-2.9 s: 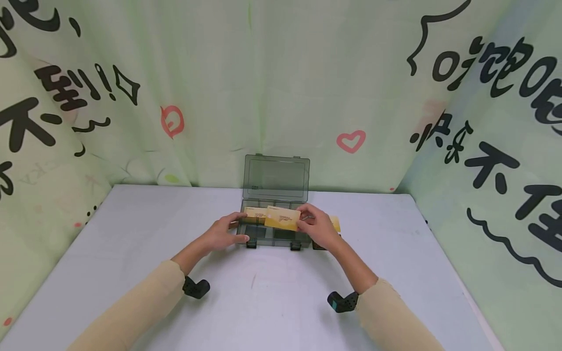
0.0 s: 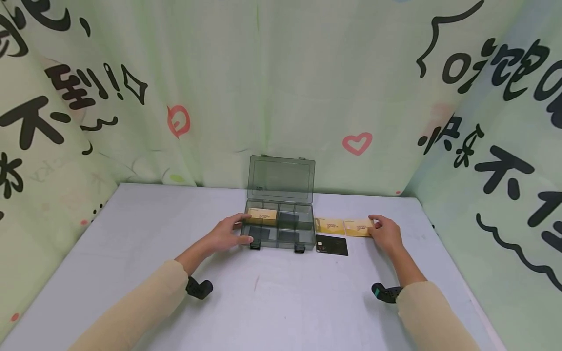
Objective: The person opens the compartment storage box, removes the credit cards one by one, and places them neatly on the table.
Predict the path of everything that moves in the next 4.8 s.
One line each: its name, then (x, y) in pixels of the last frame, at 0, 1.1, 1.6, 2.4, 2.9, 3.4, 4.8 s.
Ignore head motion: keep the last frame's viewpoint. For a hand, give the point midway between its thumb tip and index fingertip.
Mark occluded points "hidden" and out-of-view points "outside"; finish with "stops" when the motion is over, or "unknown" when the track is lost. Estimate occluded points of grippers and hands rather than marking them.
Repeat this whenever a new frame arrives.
right hand: (376, 222) (365, 216) (337, 210) (300, 209) (290, 210) (281, 212) (281, 212)

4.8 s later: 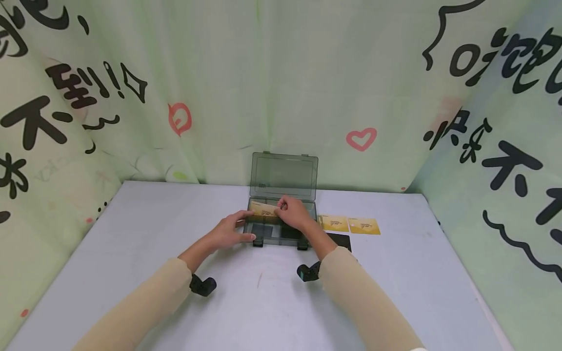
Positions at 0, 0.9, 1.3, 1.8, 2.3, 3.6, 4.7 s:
yellow credit card: (264, 212) (289, 198) (300, 203) (309, 211) (324, 218) (361, 234) (368, 244)
right hand: (284, 209) (309, 196) (320, 199) (328, 206) (343, 213) (380, 227) (385, 241)

